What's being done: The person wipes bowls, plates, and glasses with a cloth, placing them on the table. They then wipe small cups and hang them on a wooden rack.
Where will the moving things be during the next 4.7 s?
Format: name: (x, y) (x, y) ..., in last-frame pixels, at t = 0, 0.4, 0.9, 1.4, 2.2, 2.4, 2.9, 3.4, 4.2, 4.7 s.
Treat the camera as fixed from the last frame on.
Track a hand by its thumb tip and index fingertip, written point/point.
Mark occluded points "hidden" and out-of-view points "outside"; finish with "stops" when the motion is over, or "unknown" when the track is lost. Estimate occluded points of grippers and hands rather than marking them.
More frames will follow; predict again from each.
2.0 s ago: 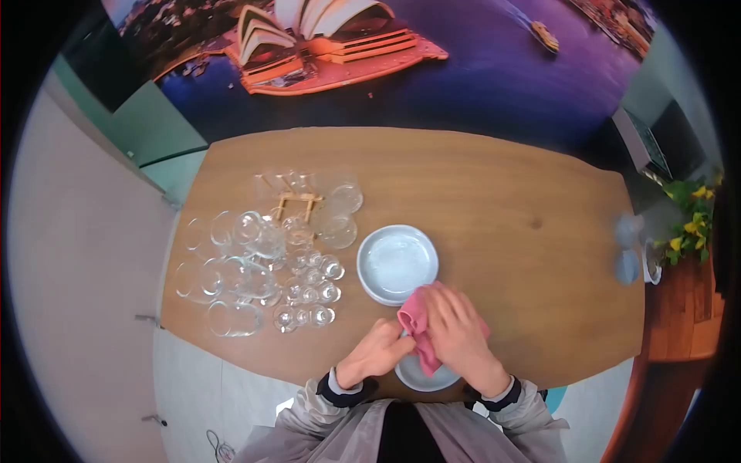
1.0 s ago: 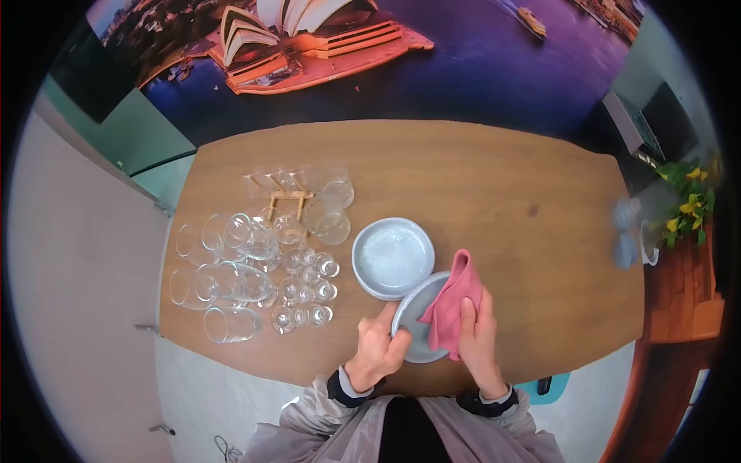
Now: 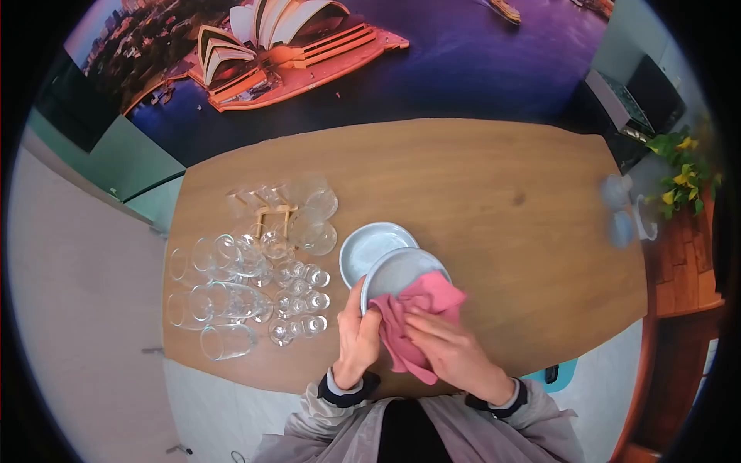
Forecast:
pink cloth: (415, 319) (427, 328) (451, 325) (440, 299) (499, 278) (469, 302) (477, 287) (511, 279) (429, 297) (425, 290)
light blue plate: (405, 289) (431, 360) (439, 355) (427, 292) (458, 327) (474, 332) (469, 318) (470, 308) (436, 356) (423, 333)
left hand: (374, 306)/(370, 276) (399, 338)/(413, 313) (405, 336)/(416, 321) (397, 309)/(388, 282) (412, 326)/(428, 309) (429, 318)/(438, 314) (456, 355)/(445, 343) (422, 350)/(442, 333) (427, 327)/(438, 305) (398, 313)/(400, 304)
right hand: (421, 349)/(411, 330) (419, 324)/(416, 297) (455, 304)/(449, 281) (434, 315)/(434, 278) (487, 279)/(470, 269) (463, 293)/(454, 299) (481, 279)/(460, 259) (512, 282)/(491, 272) (430, 319)/(417, 290) (453, 297)/(448, 264)

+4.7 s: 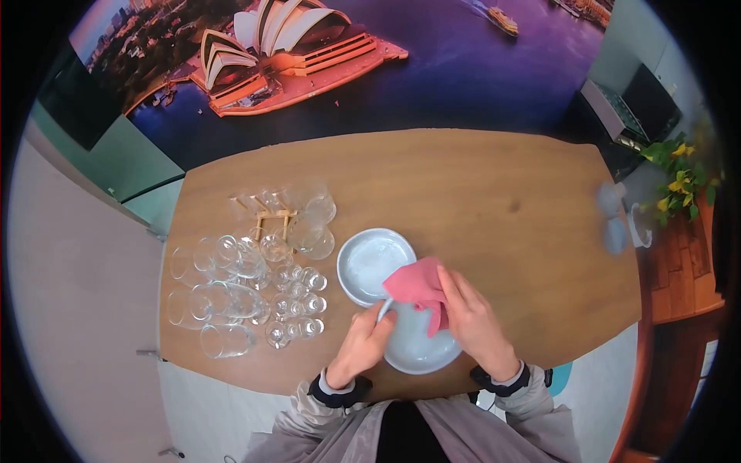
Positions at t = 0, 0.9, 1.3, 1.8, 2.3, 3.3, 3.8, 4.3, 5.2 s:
pink cloth: (421, 289) (435, 299) (459, 316) (459, 316) (459, 316) (428, 325) (428, 329) (435, 279) (426, 293)
light blue plate: (419, 331) (400, 306) (412, 314) (554, 266) (596, 267) stops
light blue plate: (375, 265) (375, 265) (375, 265) (375, 265) (375, 265) (376, 267) (375, 273) (397, 296) (415, 330)
left hand: (394, 315)/(397, 307) (373, 305)/(370, 294) (365, 311)/(371, 300) (383, 309)/(385, 318) (355, 297)/(341, 298) (353, 288)/(348, 301) (352, 291)/(337, 288) (363, 300)/(366, 279) (394, 321)/(398, 316)
right hand: (447, 300)/(443, 268) (442, 327)/(436, 316) (460, 326)/(466, 306) (573, 286)/(572, 279) (606, 286)/(606, 287) (448, 321)/(462, 311) (460, 319)/(466, 313) (467, 289)/(472, 264) (453, 295)/(451, 269)

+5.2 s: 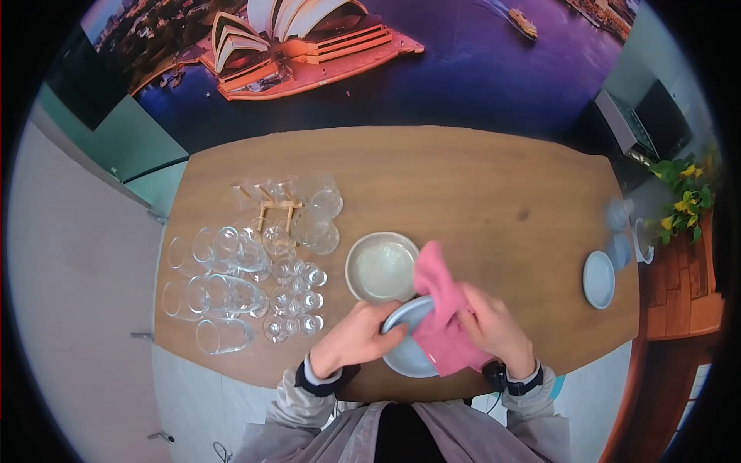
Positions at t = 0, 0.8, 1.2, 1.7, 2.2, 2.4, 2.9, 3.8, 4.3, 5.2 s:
pink cloth: (446, 315) (448, 301) (454, 312) (454, 313) (460, 325) (451, 329) (444, 307) (489, 289) (468, 349) (468, 316)
light blue plate: (419, 337) (433, 298) (428, 316) (428, 350) (434, 336) (436, 347) (432, 284) (464, 338) (436, 280) (445, 333)
left hand: (398, 327)/(402, 322) (415, 304)/(402, 274) (406, 305)/(402, 280) (409, 326)/(414, 303) (404, 328)/(402, 319) (411, 328)/(414, 323) (399, 306)/(387, 274) (425, 325)/(440, 310) (394, 298)/(386, 284) (417, 329)/(412, 320)
right hand: (461, 305)/(460, 278) (428, 292)/(436, 276) (424, 308)/(424, 296) (430, 311)/(433, 294) (464, 309)/(465, 283) (452, 312)/(445, 284) (438, 312)/(439, 295) (494, 297)/(476, 279) (475, 314)/(444, 290) (473, 298)/(483, 295)

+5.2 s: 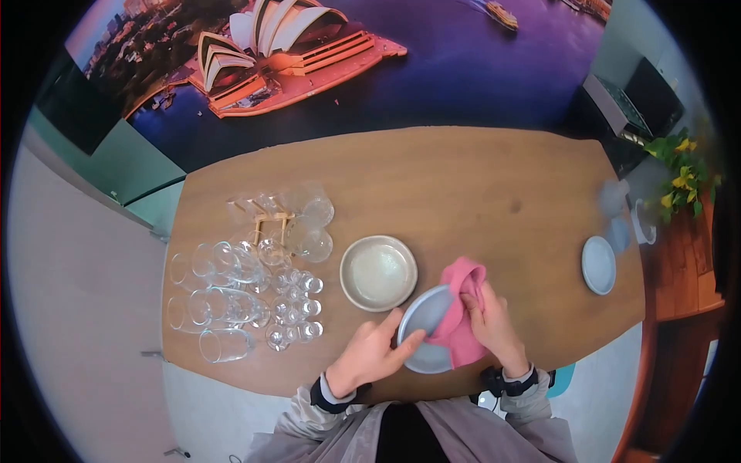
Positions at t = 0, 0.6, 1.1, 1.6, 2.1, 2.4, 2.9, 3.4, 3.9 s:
pink cloth: (461, 313) (441, 293) (447, 321) stops
light blue plate: (434, 330) (423, 303) (381, 290) (457, 311) (607, 264) (605, 266) (603, 264) stops
left hand: (409, 329)/(404, 319) (402, 303)/(395, 301) (357, 296)/(351, 298) (414, 317)/(416, 313) (419, 335)/(415, 334) (420, 338)/(416, 336) (416, 336)/(412, 335) (371, 307)/(367, 320) (360, 298)/(359, 303)
right hand: (464, 294)/(475, 290) (439, 301)/(440, 276) (449, 333)/(446, 320) (491, 312)/(495, 298) (620, 284)/(622, 283) (620, 285)/(622, 285) (616, 283)/(618, 283) (595, 290)/(597, 288) (442, 335)/(446, 314)

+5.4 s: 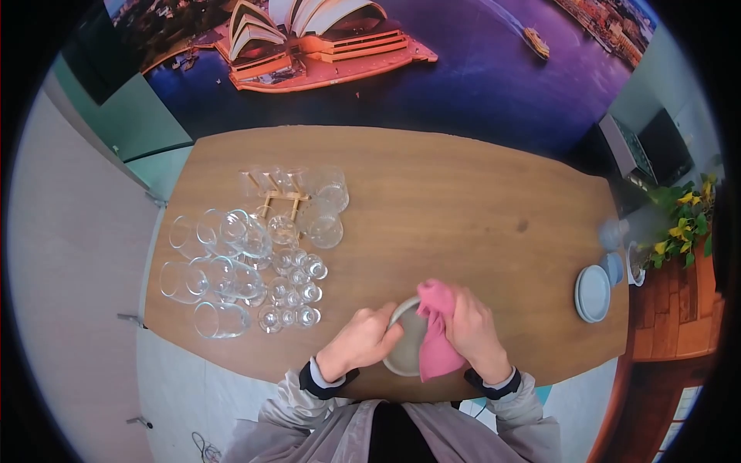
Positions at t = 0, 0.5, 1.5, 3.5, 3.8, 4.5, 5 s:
pink cloth: (438, 330) (432, 327) (439, 322) (431, 366) (473, 312) (431, 337) (429, 327)
beige plate: (415, 337) (432, 315) (411, 313) (429, 294) (419, 301) (420, 351) (421, 294)
left hand: (398, 323)/(396, 320) (415, 311)/(407, 293) (382, 311)/(384, 296) (390, 291)/(398, 288) (383, 294)/(376, 300) (411, 322)/(403, 318) (395, 292)/(385, 300)
right hand: (445, 311)/(447, 295) (430, 306)/(440, 300) (445, 306)/(458, 297) (420, 329)/(404, 309) (449, 311)/(468, 274) (443, 314)/(434, 292) (437, 317)/(439, 303)

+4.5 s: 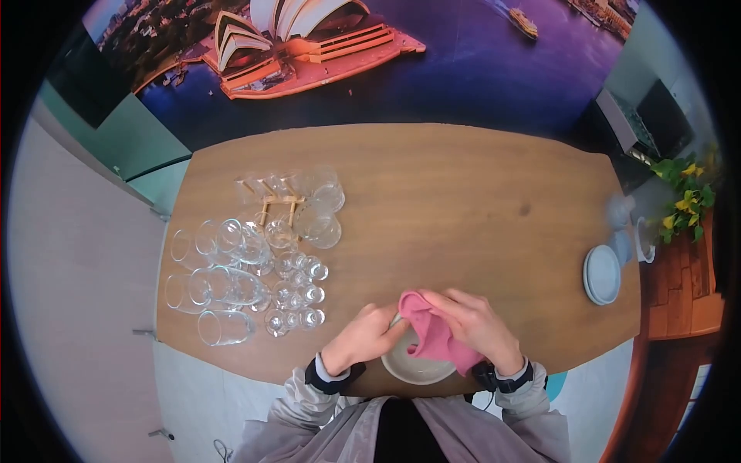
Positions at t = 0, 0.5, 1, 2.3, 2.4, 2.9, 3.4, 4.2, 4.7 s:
pink cloth: (435, 331) (434, 320) (439, 310) (426, 326) stops
beige plate: (419, 347) (417, 289) (408, 294) (606, 269) (611, 272) (608, 274) (607, 273) stops
left hand: (411, 318)/(404, 314) (394, 288)/(385, 297) (382, 292)/(374, 301) (426, 336)/(421, 320) (425, 336)/(421, 320) (425, 337)/(421, 320) (425, 335)/(421, 319) (404, 342)/(403, 319) (360, 299)/(347, 275)
right hand: (444, 307)/(433, 286) (439, 310)/(440, 296) (435, 319)/(431, 308) (615, 290)/(615, 286) (621, 291)/(621, 288) (622, 290)/(621, 290) (618, 291)/(618, 292) (502, 303)/(502, 298) (405, 344)/(406, 330)

